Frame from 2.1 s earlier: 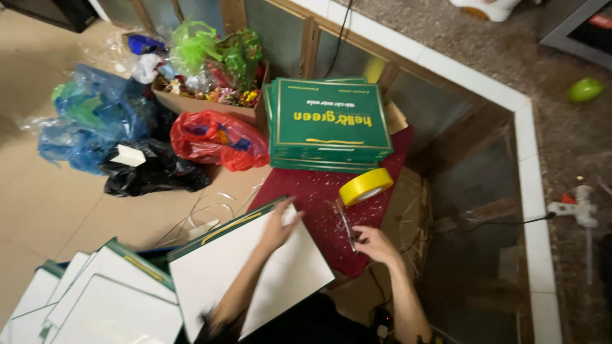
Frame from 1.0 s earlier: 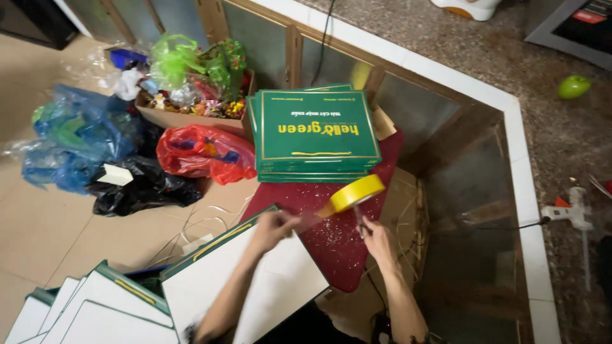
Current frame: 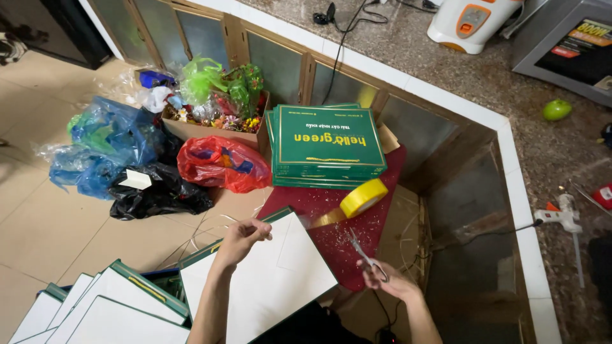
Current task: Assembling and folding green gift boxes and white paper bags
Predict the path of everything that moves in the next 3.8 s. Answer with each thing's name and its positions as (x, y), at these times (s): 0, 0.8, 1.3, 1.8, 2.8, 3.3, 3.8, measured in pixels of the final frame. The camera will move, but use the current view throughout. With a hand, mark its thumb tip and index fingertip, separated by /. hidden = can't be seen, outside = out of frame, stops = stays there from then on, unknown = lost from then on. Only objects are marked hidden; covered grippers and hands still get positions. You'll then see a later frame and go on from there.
scissors: (366, 258) (346, 234) (351, 240) stops
green and white folded gift box: (262, 277) (262, 277) (262, 277) (254, 274) (176, 275) (124, 339) (122, 315)
left hand: (267, 228)/(269, 233) (247, 228)/(253, 223) (233, 238)/(231, 229) (218, 283)/(212, 288) (145, 326)/(140, 331) outside (215, 258)/(215, 255)
right hand: (375, 270)/(358, 263) (351, 248)/(349, 237) (268, 256)/(266, 241) (298, 253)/(298, 251) (288, 247)/(288, 231) (293, 241)/(293, 225) (288, 168)/(281, 152)

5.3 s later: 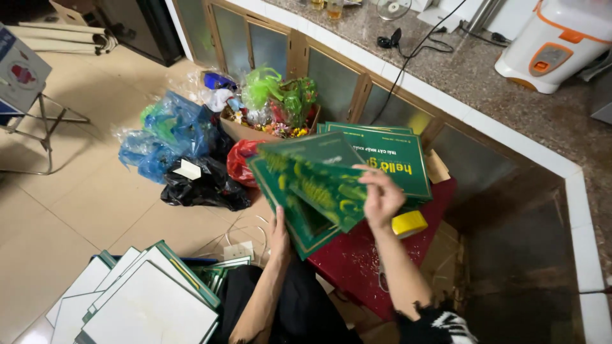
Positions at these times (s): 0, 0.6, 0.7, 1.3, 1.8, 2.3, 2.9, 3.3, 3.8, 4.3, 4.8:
yellow tape roll: (408, 224) (408, 224) (408, 224) (408, 224) (408, 224) (396, 231) (399, 227) (414, 228) (414, 229) (397, 231) (397, 231)
scissors: (382, 275) (382, 275) (382, 275) (377, 267) (376, 270) (377, 273) (410, 259) (408, 259) (410, 266) (379, 283) (377, 270)
green and white folded gift box: (314, 189) (431, 112) (381, 138) (271, 301) (285, 282) stops
left hand: (276, 208)/(281, 206) (284, 172)/(284, 173) (266, 178)/(283, 177) (224, 293)/(204, 289) (314, 260)/(310, 243) (371, 249)/(369, 241) (374, 242)/(369, 239) (353, 250)/(354, 232) (304, 240)/(303, 209) (310, 240)/(307, 209) (294, 236)/(295, 223)
right hand: (367, 174)/(359, 180) (445, 189)/(449, 182) (417, 203)/(421, 195) (375, 271)/(375, 265) (380, 288)/(383, 275) (381, 291)/(380, 274) (408, 270)/(410, 258) (409, 268)/(411, 258) (404, 268)/(406, 264) (388, 291)/(366, 291) (377, 292)/(382, 270)

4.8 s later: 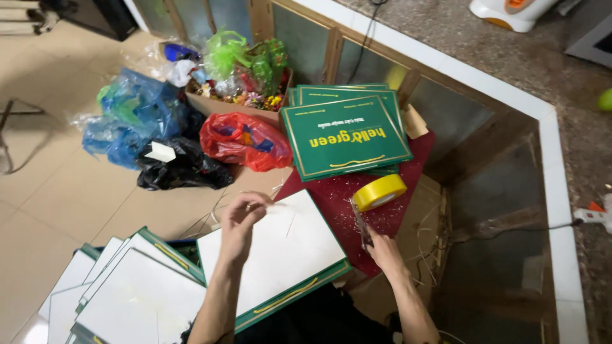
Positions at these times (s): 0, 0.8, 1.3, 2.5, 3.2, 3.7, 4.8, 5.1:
green and white folded gift box: (273, 256) (273, 256) (269, 249) (218, 235) (139, 294) (146, 283) stops
green and white folded gift box: (346, 136) (346, 136) (346, 136) (346, 136) (346, 136) (346, 134) (290, 131) (257, 217)
left hand: (268, 208)/(267, 195) (232, 208)/(215, 197) (218, 252)/(197, 253) (170, 279)/(164, 283) (169, 319)/(163, 332) (222, 232)/(219, 230) (227, 238)/(216, 228) (214, 261)/(206, 253)
right hand: (364, 248)/(367, 227) (288, 229)/(286, 217) (309, 219)/(308, 217) (299, 209)/(302, 197) (303, 197)/(301, 185) (302, 180)/(313, 156) (352, 168)/(352, 159) (339, 228)/(336, 223)

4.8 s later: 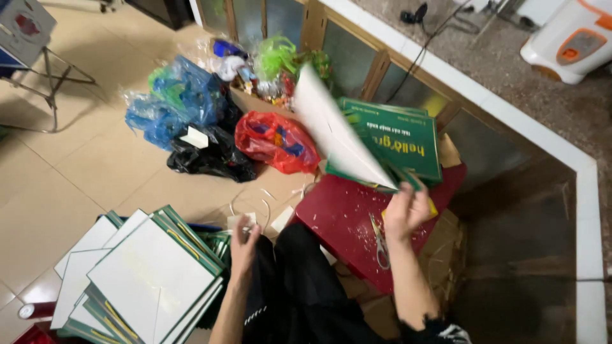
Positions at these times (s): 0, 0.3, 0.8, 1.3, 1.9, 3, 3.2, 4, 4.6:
yellow tape roll: (431, 207) (431, 207) (431, 207) (430, 216) (433, 216) (434, 214) (434, 214) (434, 215) (424, 219)
scissors: (380, 243) (380, 243) (384, 253) (388, 259) (390, 257) (387, 256) (386, 256) (410, 269) (417, 248)
green and white folded gift box: (344, 139) (289, 216) (294, 243) stops
left hand: (257, 231)/(246, 219) (241, 250)/(233, 241) (269, 255)/(247, 231) (412, 234)/(424, 212) (412, 228)/(410, 219) (410, 227)/(413, 223) (410, 227)/(413, 224) (405, 224)/(414, 222) (412, 220)/(410, 216)
right hand: (398, 186)/(400, 176) (366, 244)/(363, 238) (384, 267)/(392, 253) (381, 266)/(388, 255) (384, 266)/(390, 252) (381, 264)/(388, 251) (382, 264)/(389, 251) (418, 283)/(411, 267) (410, 254)/(416, 243)

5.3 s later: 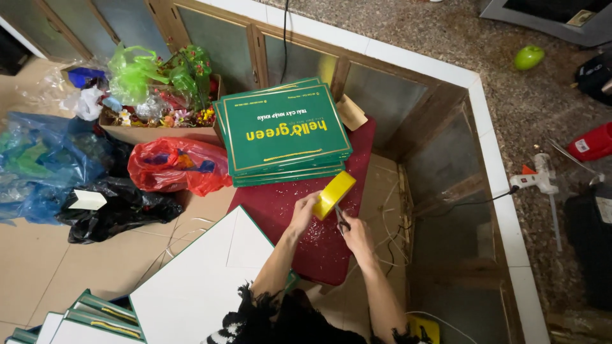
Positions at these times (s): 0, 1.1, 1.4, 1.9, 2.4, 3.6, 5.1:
scissors: (340, 220) (339, 218) (340, 217) (340, 217) (337, 216) (348, 223) (300, 234)
left hand: (318, 199)/(323, 193) (321, 202)/(327, 185) (316, 204)/(325, 195) (315, 204)/(322, 198) (320, 211)/(320, 213) (201, 229)/(203, 226) (206, 236)/(203, 242)
right hand: (340, 226)/(341, 214) (339, 226)/(339, 218) (339, 225)/(340, 217) (339, 225)/(341, 215) (336, 219)/(336, 211) (342, 225)/(343, 225) (303, 236)/(294, 245)

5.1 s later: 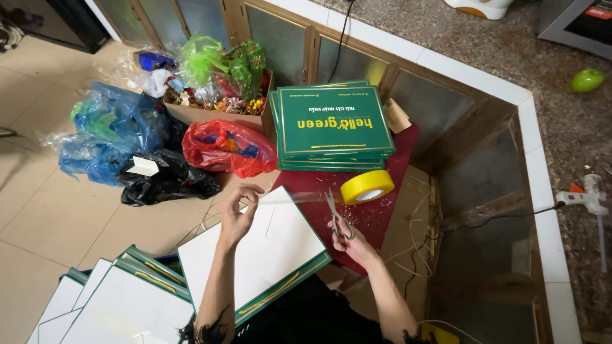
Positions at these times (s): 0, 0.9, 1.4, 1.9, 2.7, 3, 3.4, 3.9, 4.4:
scissors: (337, 216) (337, 230) (343, 227) (343, 227) (343, 227) (343, 227) (343, 227) (343, 227) hidden
green and white folded gift box: (256, 256) (256, 256) (256, 256) (256, 256) (248, 250) (247, 250) (250, 248) (128, 281) (128, 317)
left hand: (258, 199)/(256, 203) (215, 191)/(201, 190) (243, 213)/(227, 203) (190, 241)/(175, 242) (209, 259)/(197, 260) (209, 261)/(178, 264) (203, 261)/(194, 267) (133, 329)/(140, 340) (153, 342)/outside
right hand: (340, 217)/(329, 226) (339, 242)/(341, 228) (267, 245)/(267, 187) (264, 230)/(259, 224) (268, 221)/(270, 217) (267, 223)/(270, 212) (210, 287)/(205, 266) (275, 213)/(277, 202) (282, 204)/(281, 192)

